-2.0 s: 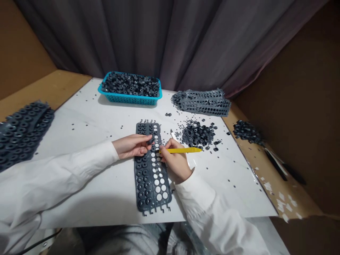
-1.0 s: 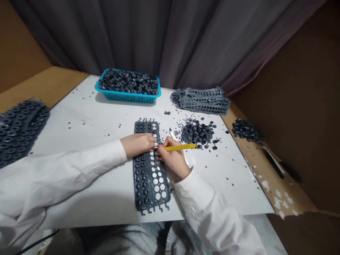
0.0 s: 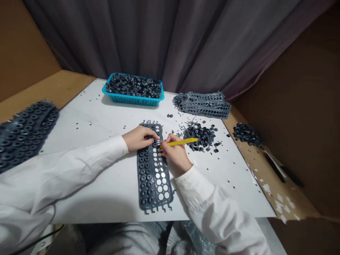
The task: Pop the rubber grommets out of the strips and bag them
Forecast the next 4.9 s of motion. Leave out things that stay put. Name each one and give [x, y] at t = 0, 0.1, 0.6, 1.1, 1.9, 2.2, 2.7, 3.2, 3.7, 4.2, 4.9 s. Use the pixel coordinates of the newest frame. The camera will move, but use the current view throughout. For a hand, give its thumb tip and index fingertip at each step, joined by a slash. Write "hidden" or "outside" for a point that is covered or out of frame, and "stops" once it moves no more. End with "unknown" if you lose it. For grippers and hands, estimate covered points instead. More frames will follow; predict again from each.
yellow craft knife: [180, 142] [181, 142] [190, 153] [172, 154] [176, 154] [202, 135] [201, 134] [189, 136] [176, 139] [170, 141] [175, 138]
left hand: [153, 141]/[159, 141] [153, 140]/[160, 139] [155, 139]/[163, 137] [157, 140]/[167, 139] [155, 137]/[163, 138] [145, 116]/[148, 117] [141, 74]/[145, 75] unknown
right hand: [161, 140]/[166, 144] [161, 140]/[167, 144] [177, 133]/[174, 131] [160, 145]/[170, 145] [165, 140]/[175, 142] [199, 130]/[203, 131] [198, 130]/[202, 131] [182, 128]/[172, 129] [164, 137]/[161, 143] [162, 137]/[160, 146] [165, 135]/[161, 142]

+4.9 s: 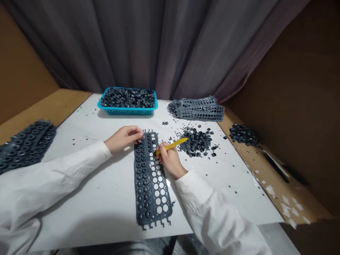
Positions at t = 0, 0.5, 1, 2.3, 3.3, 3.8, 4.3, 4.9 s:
yellow craft knife: [171, 146] [171, 144] [167, 143] [170, 144] [170, 144] [189, 137] [174, 211] [149, 231]
left hand: [145, 135]/[144, 137] [148, 149]/[153, 149] [152, 151]/[150, 152] [152, 152]/[154, 150] [146, 131]/[145, 130] [146, 137]/[148, 139] [146, 142]/[148, 138] [144, 132]/[143, 137]
right hand: [161, 143]/[157, 151] [161, 142]/[156, 149] [159, 142]/[158, 150] [160, 142]/[157, 149] [160, 141]/[156, 149] [173, 132]/[168, 137] [143, 198]/[152, 191] [135, 227]/[135, 217]

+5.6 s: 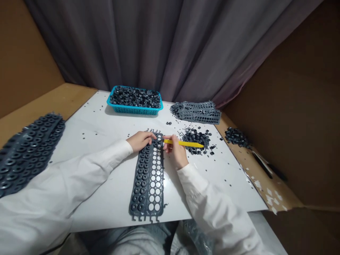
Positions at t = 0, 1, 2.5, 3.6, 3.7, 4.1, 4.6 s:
yellow craft knife: [182, 143] [174, 141] [174, 144] [175, 143] [175, 142] [171, 141] [173, 142]
left hand: [150, 139]/[156, 141] [157, 147]/[158, 146] [156, 146]/[158, 147] [156, 146]/[156, 146] [157, 146]/[156, 147] [157, 145]/[154, 148] [156, 143]/[156, 144]
right hand: [173, 135]/[165, 140] [164, 139]/[163, 146] stops

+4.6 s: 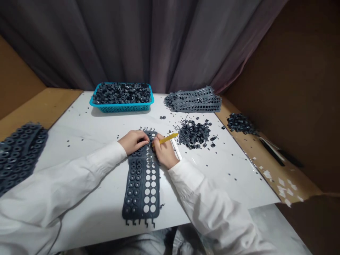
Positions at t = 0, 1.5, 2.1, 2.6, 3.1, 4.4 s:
yellow craft knife: [166, 139] [166, 140] [174, 145] [181, 143] [182, 149] [181, 155]
left hand: [148, 141]/[148, 143] [145, 137]/[145, 135] [144, 133]/[148, 133] [146, 135]/[151, 134] [146, 133]/[149, 138] [143, 133]/[147, 143]
right hand: [156, 138]/[155, 145] [156, 138]/[156, 145] [160, 135]/[158, 143] [160, 132]/[159, 127] [156, 142]/[157, 140] [154, 144]/[155, 142]

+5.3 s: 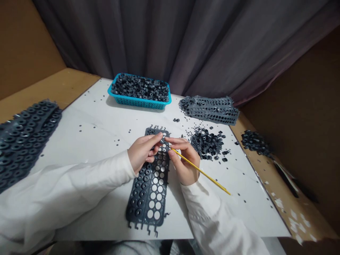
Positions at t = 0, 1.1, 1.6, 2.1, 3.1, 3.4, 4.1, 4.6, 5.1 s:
yellow craft knife: [199, 170] [205, 171] [243, 147] [248, 146] [187, 157] [197, 143] [179, 139] [179, 138] [177, 137]
left hand: [166, 132]/[162, 144] [168, 136]/[164, 147] [153, 124]/[153, 128] [133, 82]/[137, 83] [154, 78]/[157, 79] [168, 91]/[169, 91] [159, 141]/[163, 139] [161, 140]/[158, 143] [161, 138]/[159, 140]
right hand: [170, 150]/[171, 149] [174, 150]/[175, 149] [225, 129]/[223, 131] [229, 132]/[226, 134] [173, 140]/[171, 139] [180, 134]/[180, 136] [170, 135]/[170, 142] stops

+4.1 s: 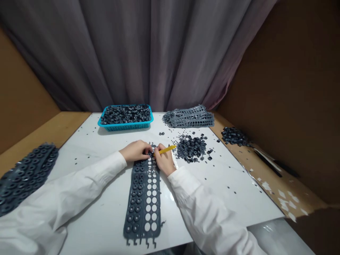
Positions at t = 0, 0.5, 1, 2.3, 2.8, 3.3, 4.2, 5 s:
yellow craft knife: [165, 150] [164, 149] [163, 149] [163, 148] [174, 150] [157, 165] [177, 154] [173, 144]
left hand: [148, 156]/[152, 154] [150, 155]/[149, 159] [149, 153]/[149, 155] [145, 140]/[145, 143] [146, 145]/[148, 145] [148, 146]/[149, 155] [156, 148]/[157, 140] [150, 153]/[153, 150]
right hand: [156, 148]/[158, 154] [156, 148]/[157, 153] [156, 149]/[156, 154] [156, 150]/[157, 153] [157, 142]/[158, 146] [148, 153]/[158, 153] [170, 143]/[178, 143] [163, 144]/[158, 146]

